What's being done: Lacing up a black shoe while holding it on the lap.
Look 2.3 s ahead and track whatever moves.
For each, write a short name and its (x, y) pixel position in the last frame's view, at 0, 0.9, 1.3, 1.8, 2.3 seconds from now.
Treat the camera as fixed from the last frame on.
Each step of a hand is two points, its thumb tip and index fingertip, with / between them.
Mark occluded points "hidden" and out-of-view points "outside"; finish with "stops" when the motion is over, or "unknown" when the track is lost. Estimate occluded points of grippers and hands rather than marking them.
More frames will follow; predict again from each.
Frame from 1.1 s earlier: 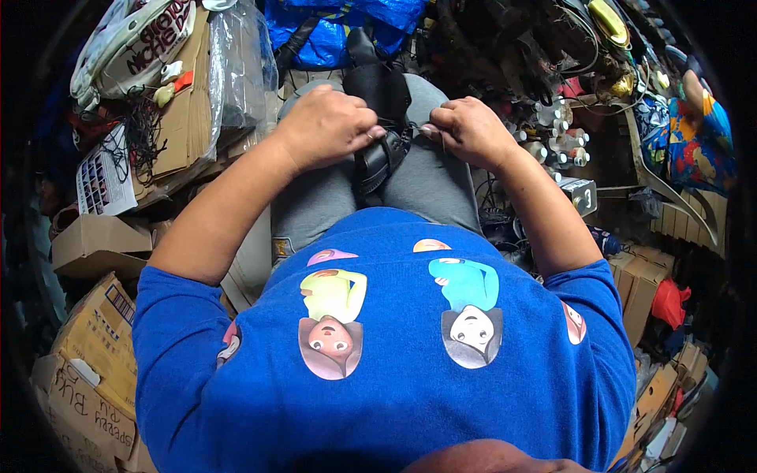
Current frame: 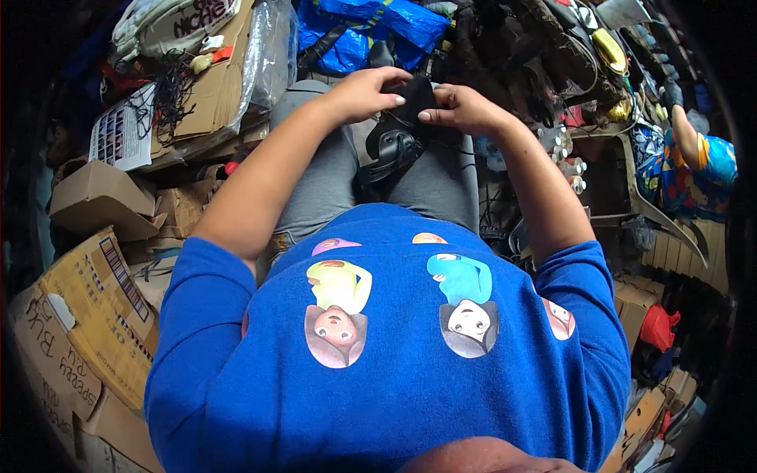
black shoelace: (455, 145) (455, 145) (423, 138) (439, 142) (438, 147)
left hand: (400, 107)/(406, 84) (370, 123)/(376, 107) (406, 131)/(406, 118) (404, 130)/(404, 121) (398, 127)/(401, 119)
right hand: (419, 122)/(422, 116) (436, 107)/(444, 111) (427, 139)/(444, 143) (511, 129)/(511, 140) (453, 147)/(453, 142)

